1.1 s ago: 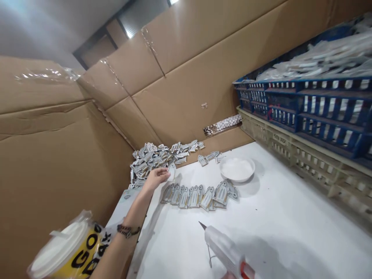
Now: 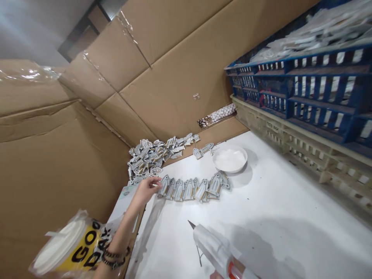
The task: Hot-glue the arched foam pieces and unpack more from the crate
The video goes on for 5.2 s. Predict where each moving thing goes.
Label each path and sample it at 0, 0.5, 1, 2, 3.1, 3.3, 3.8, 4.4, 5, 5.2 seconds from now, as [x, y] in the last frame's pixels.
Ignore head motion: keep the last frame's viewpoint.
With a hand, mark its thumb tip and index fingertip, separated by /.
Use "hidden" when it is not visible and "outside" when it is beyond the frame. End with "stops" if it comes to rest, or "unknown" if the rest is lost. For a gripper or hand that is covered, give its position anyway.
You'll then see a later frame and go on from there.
white hot glue gun: hidden hidden [221, 228] [182, 195] [182, 196] [181, 196] [180, 198] [186, 196] [183, 199] [182, 200]
grey arched foam piece: [164, 184] [160, 185] [160, 185] [161, 186] [161, 185] [161, 185] [160, 184] [151, 185] [152, 189] [153, 189]
left hand: [164, 186]/[162, 181] [160, 187]/[157, 182] [159, 187]/[159, 181] [160, 188]/[159, 179] [160, 187]/[159, 180] [160, 187]/[159, 180] [159, 186]/[157, 179] [150, 185]/[146, 183] [150, 189]/[147, 189] [150, 189]/[148, 190]

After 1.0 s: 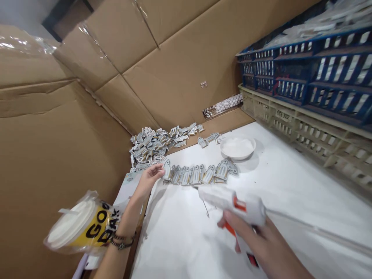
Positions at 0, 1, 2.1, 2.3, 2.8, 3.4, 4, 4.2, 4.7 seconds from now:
white hot glue gun: [234, 203] [190, 178] [189, 179] [189, 179] [188, 181] [194, 179] stops
grey arched foam piece: [167, 169] [168, 170] [167, 170] [167, 170] [166, 170] [156, 171] [156, 175] stops
left hand: [166, 171]/[164, 166] [167, 171]/[165, 164] [167, 171]/[165, 165] [167, 171]/[164, 165] [165, 170]/[163, 164] [155, 170]/[151, 169] [154, 174]/[151, 175] [154, 175]/[152, 175] [158, 173]/[155, 171]
right hand: [221, 213]/[218, 218] [186, 187]/[185, 198] [186, 186]/[186, 199] [186, 186]/[186, 199] [185, 189]/[185, 200] [191, 186]/[192, 197] [187, 188]/[189, 202] [187, 189]/[190, 202] [189, 187]/[191, 200]

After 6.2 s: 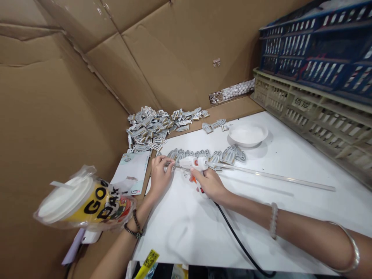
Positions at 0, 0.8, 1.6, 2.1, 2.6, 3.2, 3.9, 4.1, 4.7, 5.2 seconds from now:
white hot glue gun: [194, 163] [194, 164] [207, 161] [233, 153] [255, 149] [263, 144] [261, 142] [260, 142] [253, 140] [255, 141]
grey arched foam piece: [168, 164] [167, 165] [156, 159] [156, 159] [153, 157] [168, 160] [171, 164] [158, 168] stops
grey arched foam piece: [207, 128] [207, 128] [207, 128] [207, 128] [207, 128] [207, 128] [207, 128] [207, 128] [201, 127] [196, 126]
left hand: [173, 162]/[175, 163] [171, 161]/[173, 162] [165, 165]/[161, 179] unknown
right hand: [191, 169]/[192, 182] [191, 170]/[193, 183] [202, 162]/[199, 173] [231, 157]/[222, 169] [252, 153]/[239, 163] [260, 145]/[247, 155] [256, 145]/[244, 152] [254, 145]/[244, 156] [249, 145]/[240, 155] [252, 141]/[241, 153]

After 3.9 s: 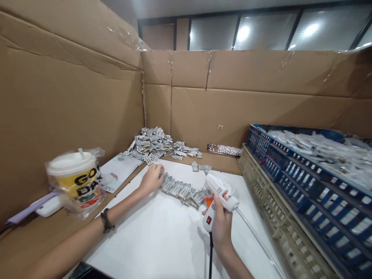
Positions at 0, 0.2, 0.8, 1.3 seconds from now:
grey arched foam piece: [195, 166] [195, 166] [192, 164] [188, 162]
left hand: [165, 174]/[165, 172] [153, 172]/[156, 171] unknown

